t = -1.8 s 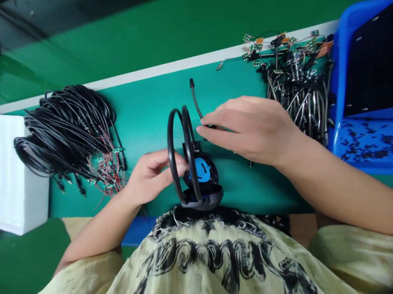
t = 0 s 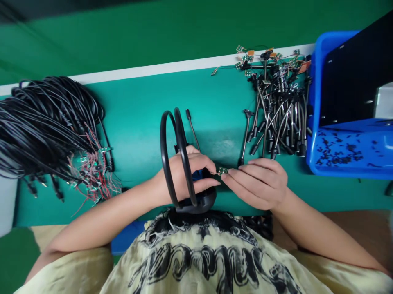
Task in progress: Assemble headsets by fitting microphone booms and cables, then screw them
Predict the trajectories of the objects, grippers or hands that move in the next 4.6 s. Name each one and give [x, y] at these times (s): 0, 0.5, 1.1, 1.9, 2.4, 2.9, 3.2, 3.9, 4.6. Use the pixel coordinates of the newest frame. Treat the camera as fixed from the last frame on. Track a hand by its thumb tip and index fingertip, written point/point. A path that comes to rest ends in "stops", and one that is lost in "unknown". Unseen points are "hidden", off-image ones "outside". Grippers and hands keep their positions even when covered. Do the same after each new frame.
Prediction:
black headset frame: [187, 170] [187, 168] [186, 168] [189, 164] [187, 165] [175, 158] [175, 158] [186, 154] [196, 160]
microphone boom: [194, 135] [194, 134] [195, 136] [191, 117] [189, 117] [188, 116] [185, 117] [190, 110] [190, 116]
left hand: [219, 183]/[217, 175] [217, 180]/[217, 170] [209, 186]/[211, 182] [209, 173]/[213, 173] [209, 173]/[211, 174] [202, 169]/[207, 171] [199, 168]/[205, 169] [206, 171]/[209, 172] [209, 173]/[209, 173]
right hand: [229, 178]/[224, 180] [227, 178]/[221, 180] [219, 186]/[218, 186] [219, 196]/[219, 182] [216, 197]/[215, 182] unknown

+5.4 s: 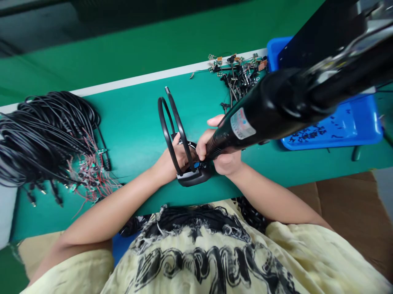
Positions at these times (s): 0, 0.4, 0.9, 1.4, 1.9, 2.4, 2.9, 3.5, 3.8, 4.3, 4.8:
black headset frame: [185, 149] [185, 150] [184, 150] [179, 153] [177, 150] [178, 156] [180, 160] [174, 160] [167, 160] [160, 163] [159, 164]
microphone boom: [174, 110] [174, 111] [174, 111] [169, 114] [238, 112] [256, 174] [260, 179] [230, 178] [228, 176] [228, 171] [227, 169]
black electric screwdriver: [270, 106] [256, 118] [319, 71] hidden hidden hidden hidden hidden hidden hidden hidden
left hand: [194, 160]/[197, 163] [193, 157]/[196, 162] [199, 161]/[200, 159] [196, 160]/[200, 160] [194, 165]/[191, 161] [192, 174]/[197, 160] [193, 180]/[203, 162] [195, 191]/[198, 166] [192, 190]/[196, 172] [195, 192]/[200, 176] [193, 187]/[201, 176]
right hand: [223, 162]/[207, 154] [213, 168]/[204, 156] [238, 138]/[232, 98] [182, 130]/[178, 130] [208, 141]/[195, 136] [242, 179]/[217, 165] [242, 189]/[218, 180] [220, 186]/[206, 173] [218, 188]/[206, 170] [217, 186]/[205, 170] [217, 183]/[206, 172]

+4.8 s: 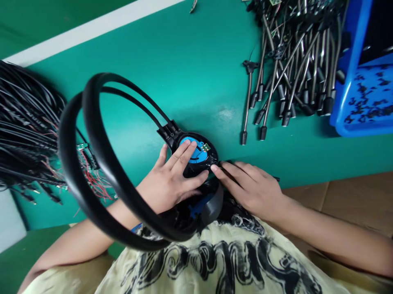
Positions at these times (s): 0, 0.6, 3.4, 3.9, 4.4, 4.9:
black headset frame: [152, 163] [155, 165] [219, 176] stops
microphone boom: [246, 173] [254, 170] [186, 70] stops
coiled black cable: hidden hidden [87, 101] [54, 115] [54, 136] [20, 155]
left hand: [198, 188]/[207, 173] [197, 186]/[206, 173] [19, 120]/[29, 112] [103, 172]/[90, 170] [86, 198]/[75, 200] [83, 205]/[67, 206]
right hand: [228, 181]/[214, 168] [219, 181]/[210, 165] unknown

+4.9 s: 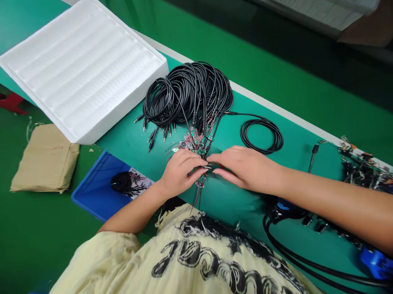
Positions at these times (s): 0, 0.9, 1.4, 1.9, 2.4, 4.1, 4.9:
black headset frame: [310, 237] [310, 237] [310, 237] [310, 237] [310, 237] [310, 237] [329, 230]
coiled black cable: [260, 136] [263, 136] [264, 136] [267, 138] [278, 136] [288, 144] [285, 143]
left hand: [206, 170]/[206, 165] [203, 166]/[206, 165] [205, 168]/[206, 167] [200, 166]/[202, 163] [165, 168]/[166, 165] [281, 203]/[267, 196] [264, 144]/[277, 137]
right hand: [217, 173]/[208, 163] [216, 168]/[217, 170] [218, 165]/[216, 169] [216, 159]/[214, 164] [244, 169]/[243, 176] [334, 262]/[324, 252] [289, 225]/[297, 227]

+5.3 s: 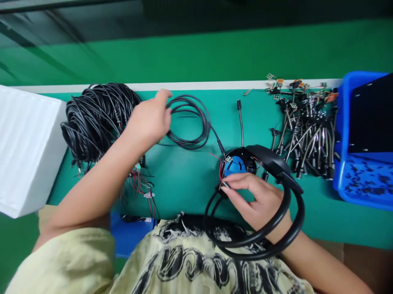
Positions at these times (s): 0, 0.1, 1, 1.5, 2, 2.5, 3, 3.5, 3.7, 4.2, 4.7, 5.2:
black headset frame: [255, 196] [256, 196] [259, 199] [263, 202] [260, 200] [251, 201] [238, 190] [237, 188] [237, 186] [228, 195] [229, 199] [230, 199]
microphone boom: [241, 124] [241, 123] [242, 122] [243, 123] [243, 121] [241, 122] [209, 115] [189, 122] [190, 123] [198, 123] stops
coiled black cable: [187, 123] [171, 128] [172, 140] [173, 141] [175, 140] [177, 140] [180, 140] stops
left hand: [171, 114]/[174, 98] [151, 122]/[151, 108] [221, 176]/[223, 173] [223, 178]/[222, 171] [226, 184]/[227, 170] [228, 182]/[227, 172] [236, 175]/[234, 171] [238, 164]/[237, 157] [238, 159]/[236, 153] [236, 173]/[235, 164] stops
right hand: [227, 188]/[230, 190] [226, 177]/[232, 179] [229, 175]/[227, 166] [227, 175]/[223, 169] [221, 175]/[223, 170] [233, 172]/[230, 170] [242, 176]/[244, 160] [254, 189]/[253, 194] [238, 183]/[243, 158] [233, 198]/[248, 166] [236, 189]/[240, 164] [235, 189]/[241, 163]

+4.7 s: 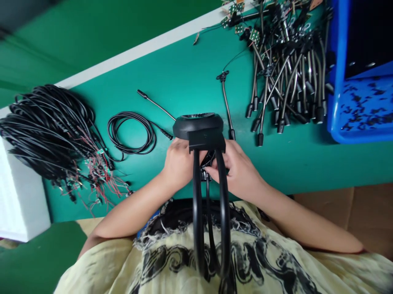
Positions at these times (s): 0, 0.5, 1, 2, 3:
black headset frame: [204, 180] [206, 179] [202, 177] [184, 174] [180, 154]
microphone boom: [156, 104] [156, 103] [156, 105] [154, 101] [155, 96]
left hand: [207, 147]/[207, 139] [207, 148]/[208, 139] [208, 147]/[206, 139] [205, 144]/[202, 139] [200, 144]/[202, 137]
right hand: [208, 167]/[209, 139] [208, 168]/[209, 138] [229, 158]/[225, 145] unknown

